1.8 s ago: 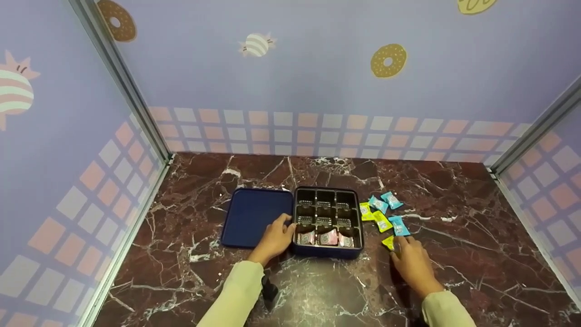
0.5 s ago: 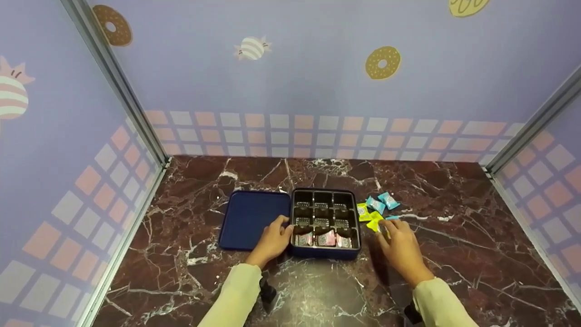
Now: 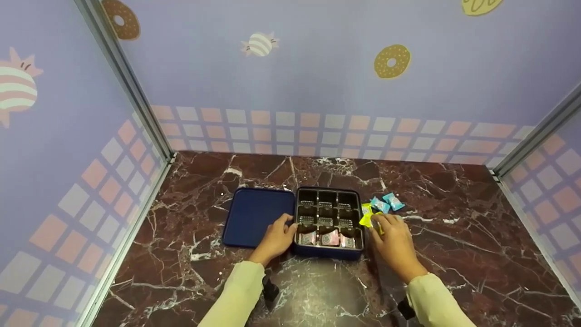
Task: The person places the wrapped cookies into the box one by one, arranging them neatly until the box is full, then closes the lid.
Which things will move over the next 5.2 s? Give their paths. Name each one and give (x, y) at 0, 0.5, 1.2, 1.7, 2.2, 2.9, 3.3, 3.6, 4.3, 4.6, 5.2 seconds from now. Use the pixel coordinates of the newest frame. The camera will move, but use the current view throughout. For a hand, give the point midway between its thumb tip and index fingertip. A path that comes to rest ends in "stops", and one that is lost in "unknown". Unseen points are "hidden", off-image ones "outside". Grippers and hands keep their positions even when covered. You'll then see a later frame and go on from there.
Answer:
yellow wrapped cookie: (368, 221) (362, 220) (356, 220) (354, 220) (351, 219) stops
yellow wrapped cookie: (387, 222) (387, 222) (387, 222) (387, 222) (387, 222) (387, 222) (387, 222) (382, 220) (371, 217) (373, 218) (376, 217)
right hand: (367, 219) (360, 216) (355, 215) (352, 214) (350, 213) (349, 212) (351, 213) (354, 212) (363, 213) (369, 214) (374, 216)

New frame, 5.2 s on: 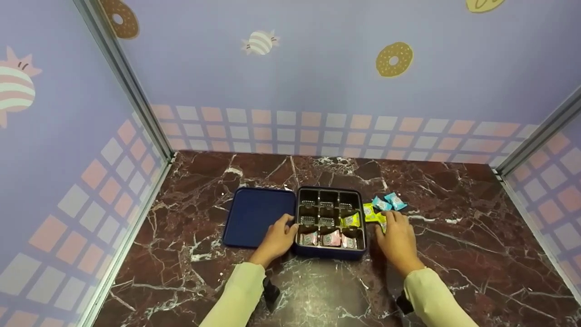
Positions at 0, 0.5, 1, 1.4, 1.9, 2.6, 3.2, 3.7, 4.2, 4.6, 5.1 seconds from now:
right hand: (376, 216) (376, 221) (376, 226) (378, 229) (382, 223) (381, 221) (380, 221) (373, 224) stops

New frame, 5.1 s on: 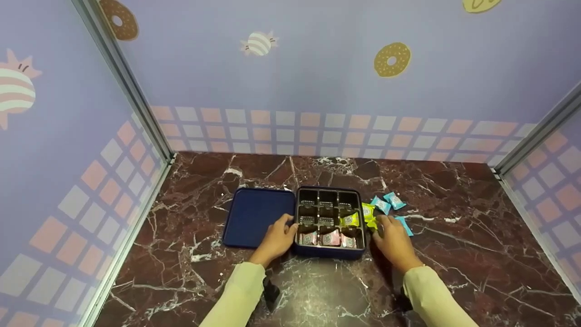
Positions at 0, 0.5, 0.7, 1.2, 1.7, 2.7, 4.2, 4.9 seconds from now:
yellow wrapped cookie: (375, 224) (373, 219) (373, 218) (370, 216) (368, 214) (354, 213) (343, 215) (336, 216)
right hand: (372, 221) (371, 216) (371, 215) (368, 214) (366, 212) (351, 211) (341, 215) (336, 216)

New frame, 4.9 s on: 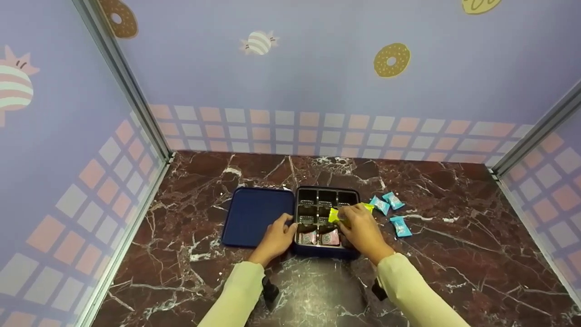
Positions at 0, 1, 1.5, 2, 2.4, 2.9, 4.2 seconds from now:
right hand: (335, 215) (329, 214) (328, 215) (330, 216) (330, 216) (335, 214) (352, 209)

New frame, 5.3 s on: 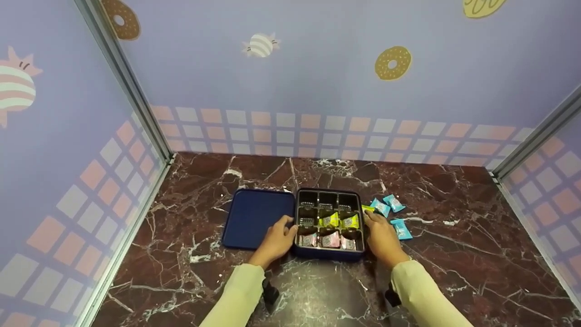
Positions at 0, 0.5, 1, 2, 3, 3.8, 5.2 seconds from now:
yellow wrapped cookie: (368, 211) (368, 212) (370, 221) (372, 225) (373, 223) (372, 215) (356, 208)
right hand: (364, 219) (364, 222) (367, 226) (370, 223) (372, 222) (371, 213) (354, 206)

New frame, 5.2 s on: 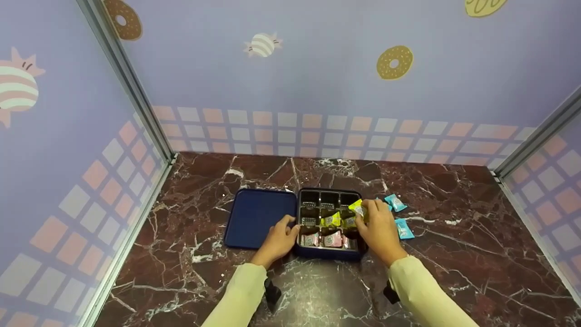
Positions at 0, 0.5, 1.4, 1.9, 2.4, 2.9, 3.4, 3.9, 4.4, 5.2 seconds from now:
yellow wrapped cookie: (358, 208) (347, 210) (333, 215) (326, 215) (320, 216) (315, 216) (310, 216) stops
right hand: (356, 205) (346, 206) (331, 210) (324, 211) (318, 212) (313, 212) (308, 212) (306, 213) (305, 213) (311, 212)

